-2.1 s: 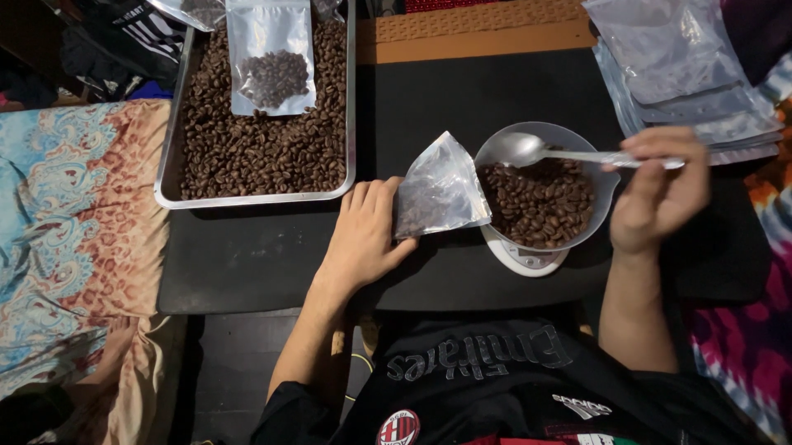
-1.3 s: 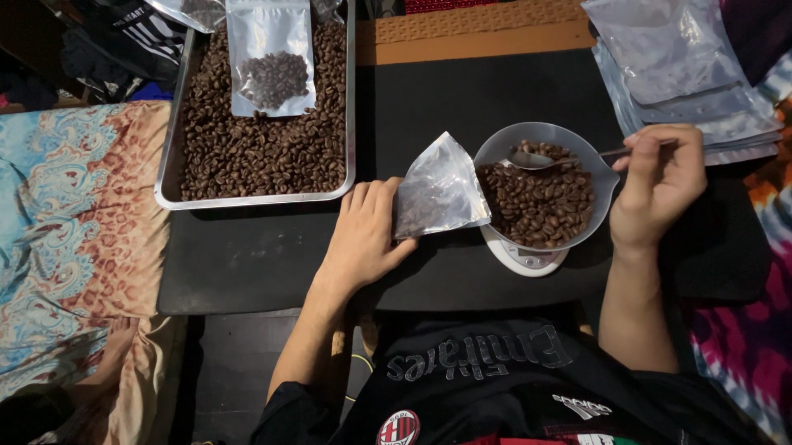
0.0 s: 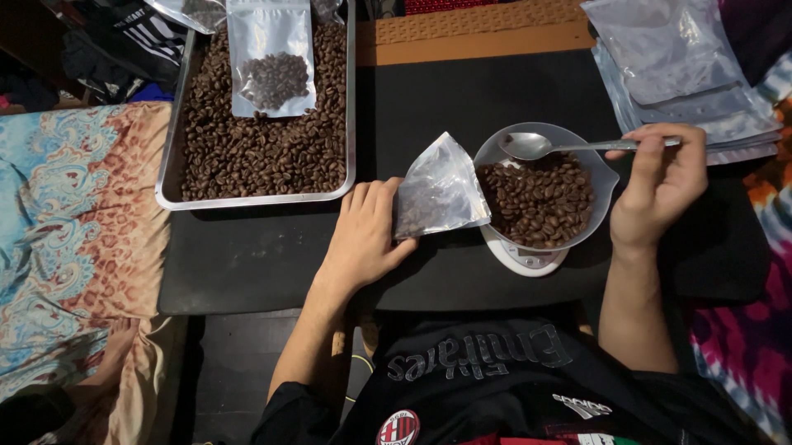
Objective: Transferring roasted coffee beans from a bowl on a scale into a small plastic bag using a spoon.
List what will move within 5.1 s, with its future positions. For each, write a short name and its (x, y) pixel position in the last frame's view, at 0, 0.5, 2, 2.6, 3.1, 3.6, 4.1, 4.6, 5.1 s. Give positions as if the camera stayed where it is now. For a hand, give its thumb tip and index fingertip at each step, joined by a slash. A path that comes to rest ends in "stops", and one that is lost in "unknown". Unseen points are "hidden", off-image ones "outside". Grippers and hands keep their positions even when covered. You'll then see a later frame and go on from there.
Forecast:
metal spoon: (578, 147) (543, 169) (581, 158) (581, 162) (585, 147) (588, 143) (571, 152) (546, 158) (545, 153)
right hand: (653, 133)/(642, 135) (614, 174)/(596, 165) (648, 137)/(636, 146) (668, 134)/(652, 140) (661, 131)/(652, 134) (669, 134)/(658, 136) (654, 135)/(639, 139) (623, 146)/(603, 147) (621, 158)/(604, 151)

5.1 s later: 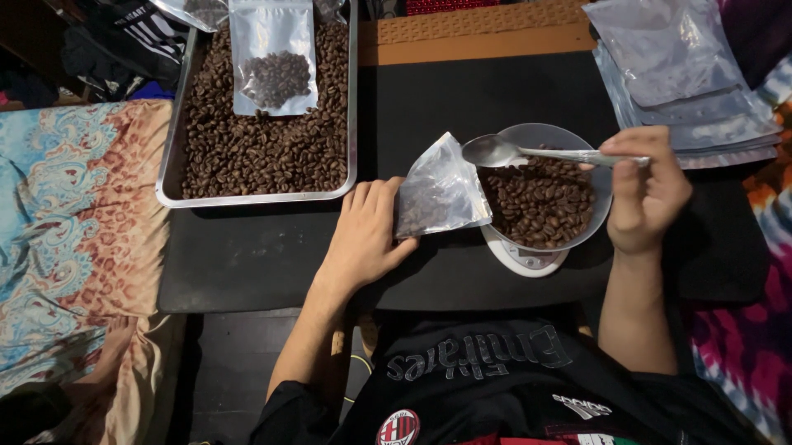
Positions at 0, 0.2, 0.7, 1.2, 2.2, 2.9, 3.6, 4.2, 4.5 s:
metal spoon: (547, 153) (583, 158) (582, 163) (588, 151) (595, 144) (542, 166) (590, 189) (612, 182) (601, 177)
right hand: (623, 159)/(605, 152) (660, 142)/(646, 144) (655, 139)/(642, 147) (661, 135)/(650, 137) (675, 137)/(665, 137) (607, 168)/(590, 157) (694, 130)/(667, 155) (733, 135)/(697, 154) (704, 125)/(681, 147)

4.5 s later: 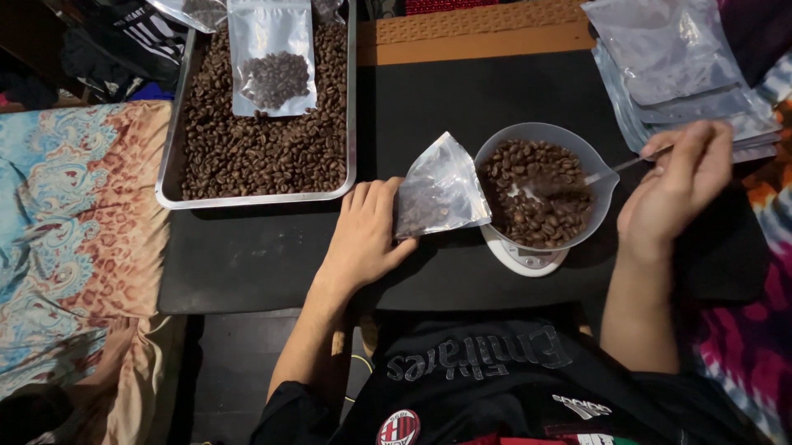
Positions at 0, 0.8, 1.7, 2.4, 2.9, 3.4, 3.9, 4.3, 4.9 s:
metal spoon: (600, 176) (603, 162) (595, 146) (594, 153) (560, 165) (546, 166) (564, 157) (561, 161) (594, 159)
right hand: (703, 123)/(680, 145) (704, 141)/(682, 151) (677, 132)/(662, 136) (691, 144)/(665, 148) (643, 159)/(623, 157) (623, 170)/(607, 160) (645, 156)/(631, 154) (646, 160)/(627, 155) (688, 137)/(667, 146)

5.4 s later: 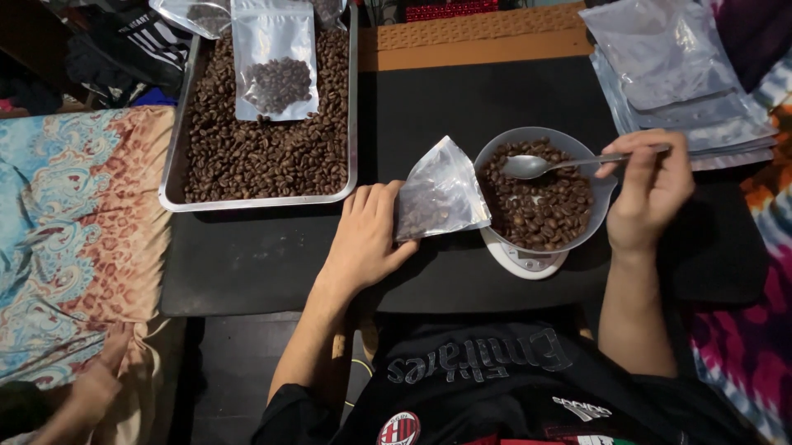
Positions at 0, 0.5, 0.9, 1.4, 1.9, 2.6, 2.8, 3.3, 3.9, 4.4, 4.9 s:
metal spoon: (579, 162) (579, 159) (575, 154) (576, 150) (562, 158) (575, 162) (580, 163) (576, 158) (569, 164) (570, 161) (575, 153)
right hand: (645, 144)/(626, 149) (650, 142)/(630, 146) (646, 139)/(626, 144) (650, 139)/(631, 141) (640, 159)/(617, 157) (650, 154)/(633, 154) (652, 146)/(635, 152) (639, 145)/(625, 149) (629, 143)/(617, 150) (627, 146)/(616, 148) (642, 147)/(631, 148)

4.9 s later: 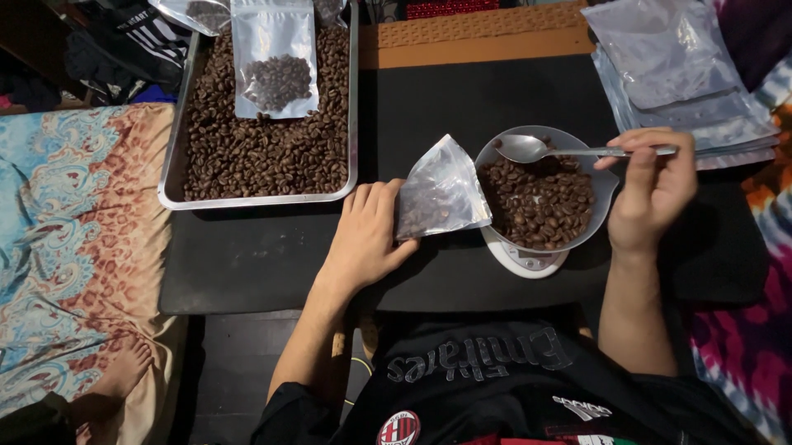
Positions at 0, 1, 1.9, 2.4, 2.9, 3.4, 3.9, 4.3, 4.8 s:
metal spoon: (577, 152) (596, 155) (570, 156) (574, 152) (566, 157) (552, 163) (549, 163) (547, 158) (585, 155)
right hand: (644, 146)/(632, 147) (675, 139)/(659, 149) (630, 150)/(622, 147) (651, 145)/(632, 143) (645, 150)/(626, 148) (625, 157)/(607, 154) (626, 160)/(604, 158) (622, 161)/(602, 153) (652, 140)/(644, 145)

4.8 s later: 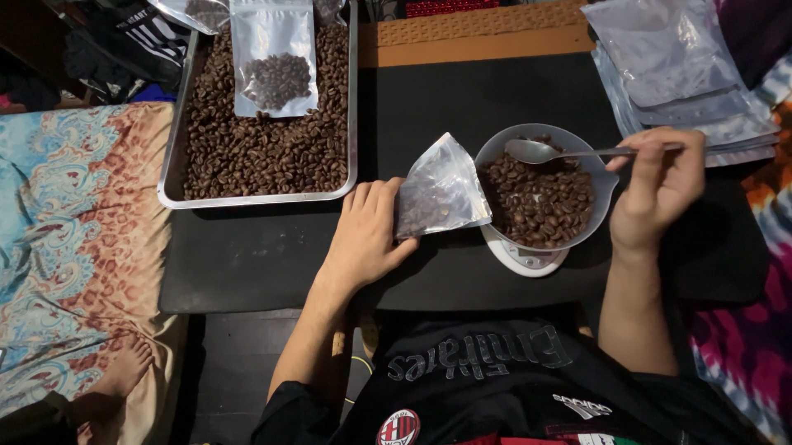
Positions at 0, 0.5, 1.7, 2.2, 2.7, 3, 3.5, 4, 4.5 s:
metal spoon: (585, 153) (587, 153) (585, 149) (593, 143) (598, 142) (601, 141) (588, 152) (597, 174) (588, 156)
right hand: (652, 138)/(644, 144) (662, 140)/(650, 146) (647, 135)/(638, 140) (666, 130)/(654, 134) (681, 124)/(667, 129) (683, 122)/(669, 131) (668, 126)/(652, 137) (689, 134)/(665, 152) (657, 137)/(643, 141)

